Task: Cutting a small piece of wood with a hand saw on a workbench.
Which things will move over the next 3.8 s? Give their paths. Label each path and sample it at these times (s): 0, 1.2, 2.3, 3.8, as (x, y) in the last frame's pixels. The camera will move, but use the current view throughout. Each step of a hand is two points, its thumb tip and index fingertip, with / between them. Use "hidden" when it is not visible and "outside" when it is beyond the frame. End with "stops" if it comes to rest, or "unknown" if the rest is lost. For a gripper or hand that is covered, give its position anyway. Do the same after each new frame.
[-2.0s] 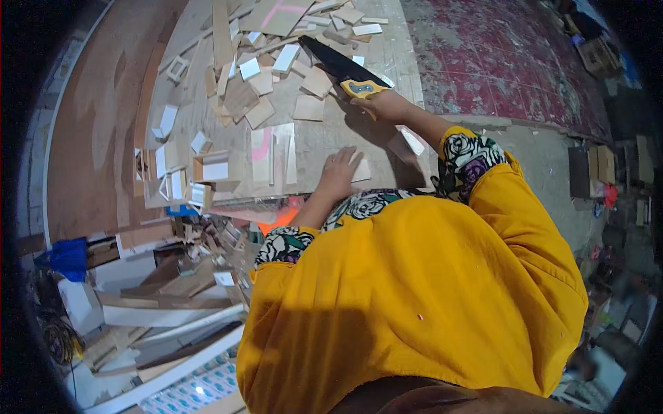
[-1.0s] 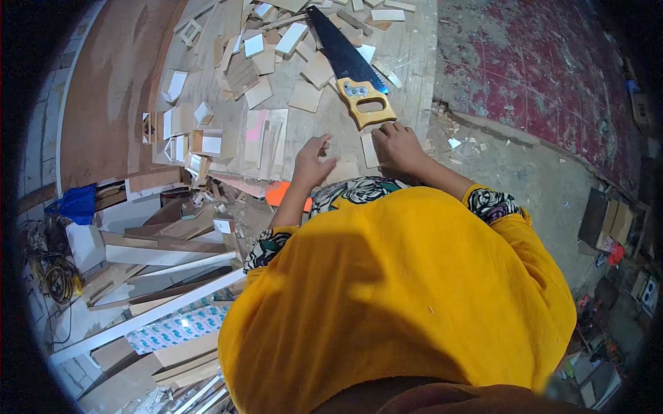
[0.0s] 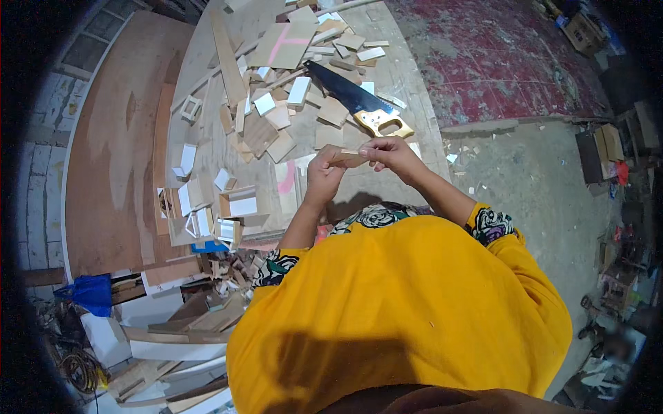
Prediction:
small white-faced plywood piece: (349, 159) (375, 153) (327, 146) (304, 143)
left hand: (345, 166)/(349, 158) (374, 151)/(372, 130) (310, 140)/(315, 130) (286, 134)/(311, 129)
right hand: (364, 152)/(360, 154) (409, 172)/(405, 154) (384, 147)/(368, 138) (387, 148)/(385, 141)

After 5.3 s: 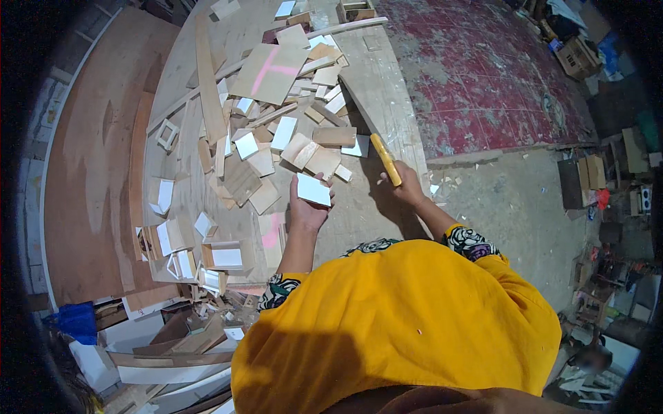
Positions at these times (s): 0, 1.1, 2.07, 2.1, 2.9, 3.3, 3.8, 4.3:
hand saw with yellow handle: (371, 129) (375, 98) stops
small white-faced plywood piece: (314, 189) (314, 187) (330, 170) (330, 167) (324, 116) stops
narrow plywood strip: hidden hidden hidden hidden hidden (274, 116) (272, 118) (287, 139)
left hand: (294, 176)/(321, 174) (294, 176)/(315, 168) (317, 184)/(319, 179) (317, 185)/(319, 181) (304, 179)/(303, 177) (299, 176)/(298, 172) (299, 176)/(300, 172) (291, 146)/(293, 138)
right hand: (383, 175)/(391, 169) (382, 173)/(383, 169) (339, 162)/(338, 157) (340, 159)/(338, 155) (330, 103)/(330, 89) (293, 150)/(288, 140) (298, 116)/(295, 112) (308, 150)/(304, 155)

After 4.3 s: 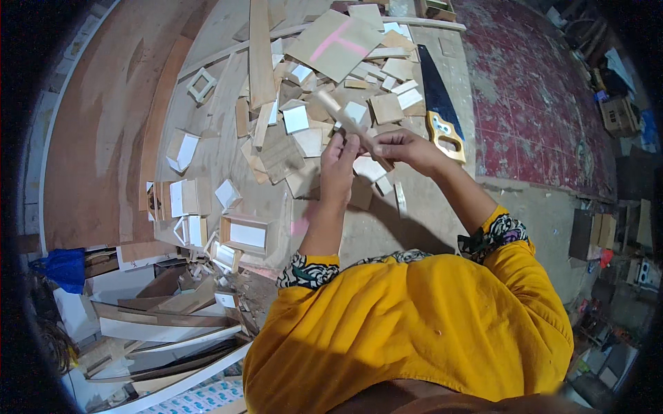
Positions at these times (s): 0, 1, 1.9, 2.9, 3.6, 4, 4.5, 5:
narrow plywood strip: (353, 129) (377, 164) (377, 186) (345, 194) (351, 193) (358, 187) (380, 188) (379, 214)
rectangular brown wood block: (394, 136) (394, 136) (394, 136) (389, 131) (388, 134) (392, 150) (400, 162) (408, 181)
left hand: (355, 137)/(356, 128) (370, 167)/(372, 152) (369, 169)/(370, 167) (344, 175)/(347, 169) (348, 174)/(356, 165) (348, 169)/(357, 160) (366, 170)/(373, 160) (365, 187)/(387, 178)
right hand: (375, 148)/(367, 152) (406, 188)/(410, 184) (382, 185)/(377, 168) (399, 141)/(397, 126) (402, 148)/(401, 126) (407, 150)/(400, 151) (408, 188)/(401, 161) (413, 204)/(414, 175)

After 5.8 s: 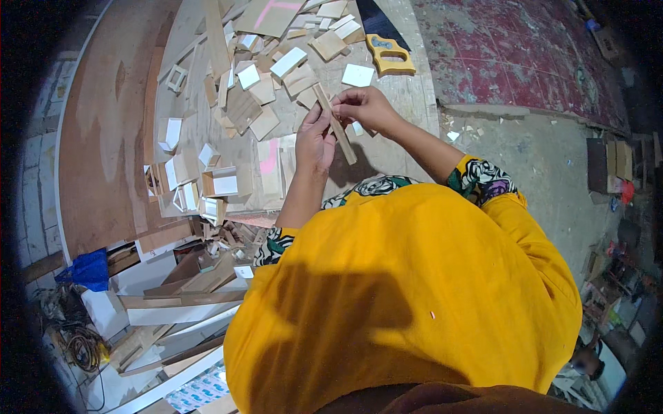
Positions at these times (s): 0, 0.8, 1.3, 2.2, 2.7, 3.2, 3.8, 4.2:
narrow plywood strip: (335, 124) (329, 127) (317, 117) (321, 134) (324, 134) (331, 117) (301, 143) (299, 153)
rectangular brown wood block: hidden hidden (357, 107) (357, 107) hidden hidden (342, 106) (333, 91)
left hand: (326, 110)/(329, 97) (313, 111)/(318, 104) (304, 103)/(304, 99) (321, 122)/(325, 111) (322, 123)/(320, 116) (330, 120)/(329, 113) (294, 130)/(310, 131) (290, 138)/(305, 140)
right hand: (335, 110)/(334, 108) (337, 118)/(340, 118) (351, 146)/(353, 144) (372, 107)/(376, 113) (361, 111)/(364, 105) (335, 108)/(337, 106) (366, 129)/(367, 103) (355, 99)/(356, 85)

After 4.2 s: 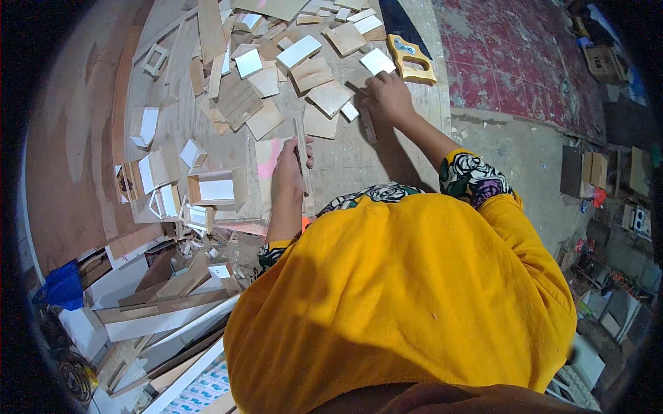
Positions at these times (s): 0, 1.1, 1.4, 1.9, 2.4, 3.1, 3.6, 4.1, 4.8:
narrow plywood strip: (302, 155) (313, 148) (310, 150) (317, 146) (325, 139) (335, 149) (351, 134) (363, 133) (339, 139)
long wooden slat: hidden (313, 109) (312, 113) (322, 122) stops
square plywood panel with one white face: (329, 97) (329, 97) (329, 97) (353, 109) (360, 119) (352, 137) (381, 170) (400, 172) (411, 139)
left hand: (293, 138)/(309, 141) (304, 131)/(317, 134) (300, 132)/(312, 134) (306, 129)/(321, 130) (312, 121)/(330, 122) (320, 125)/(338, 125) (359, 148)/(363, 137) (360, 142)/(369, 128) (327, 124)/(344, 114)
right hand: (367, 100)/(369, 85) (356, 138)/(357, 145) (361, 146)/(367, 148) (370, 115)/(367, 92) (374, 131)/(372, 96) (367, 108)/(362, 97) (387, 118)/(376, 100) (394, 118)/(384, 101) (404, 110)/(401, 92)

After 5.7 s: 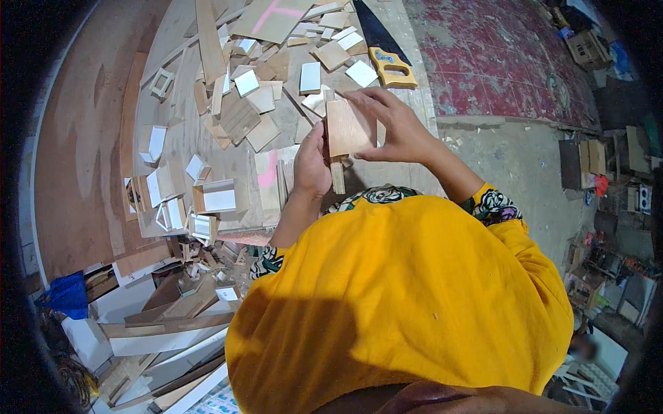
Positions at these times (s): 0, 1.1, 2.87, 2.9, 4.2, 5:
narrow plywood strip: (337, 166) (336, 150) (328, 99) (329, 99) (330, 138) (340, 138)
square plywood panel with one white face: (351, 126) (332, 113) (316, 120) (316, 120) (335, 164) (340, 165)
left hand: (321, 127)/(336, 116) (320, 123)/(319, 110) (323, 130)/(309, 113) (324, 132)/(311, 115) (326, 143)/(317, 129) (334, 136)/(336, 144)
right hand: (363, 154)/(350, 94) (359, 93)/(348, 98) (364, 120)/(355, 103) (364, 120)/(355, 103) (384, 150)/(367, 132) (379, 144)/(367, 139)

